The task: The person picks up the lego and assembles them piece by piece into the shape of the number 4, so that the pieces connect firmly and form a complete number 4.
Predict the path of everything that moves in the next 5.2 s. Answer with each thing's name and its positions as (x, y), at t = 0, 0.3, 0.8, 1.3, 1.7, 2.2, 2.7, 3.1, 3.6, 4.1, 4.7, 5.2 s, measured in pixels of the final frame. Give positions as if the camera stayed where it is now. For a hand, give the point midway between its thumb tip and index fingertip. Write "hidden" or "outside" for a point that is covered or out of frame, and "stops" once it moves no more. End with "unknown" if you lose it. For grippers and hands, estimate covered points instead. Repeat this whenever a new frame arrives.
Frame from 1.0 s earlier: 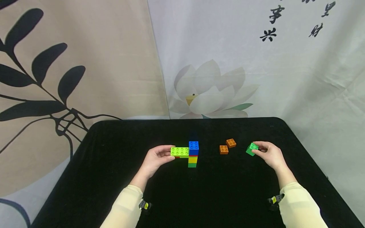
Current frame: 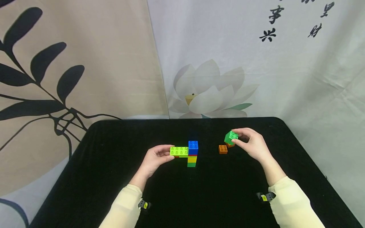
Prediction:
green lego brick: (231, 138) (212, 132) (181, 139) (175, 145) stops
right hand: (229, 135) (210, 131) (177, 138) (170, 144) (169, 146) (170, 146) (171, 147) (171, 147) (173, 145) (187, 142) (214, 145) (226, 145)

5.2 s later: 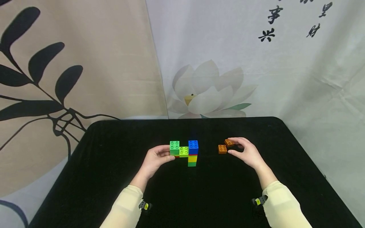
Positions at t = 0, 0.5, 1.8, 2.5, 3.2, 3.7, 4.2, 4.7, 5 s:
orange lego brick: (229, 142) (229, 142) (229, 142) (231, 142) (216, 139) (203, 140) (195, 141) stops
right hand: (226, 145) (228, 140) (226, 141) (228, 140) (213, 138) (200, 139) (191, 141) stops

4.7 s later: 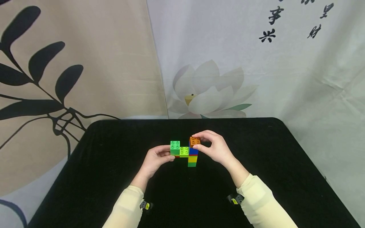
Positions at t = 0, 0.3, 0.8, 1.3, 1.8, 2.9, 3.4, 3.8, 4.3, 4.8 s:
right hand: (190, 142) (191, 142) (190, 142) (190, 142) (191, 143) (193, 142) (207, 147) (219, 144) stops

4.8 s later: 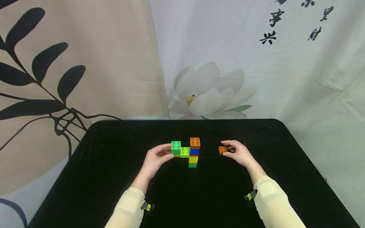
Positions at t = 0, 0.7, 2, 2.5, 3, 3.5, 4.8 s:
orange lego brick: (223, 150) (223, 150) (185, 138) (177, 142) stops
right hand: (220, 147) (221, 148) (182, 139) (173, 142) (173, 143) (174, 143) (179, 138)

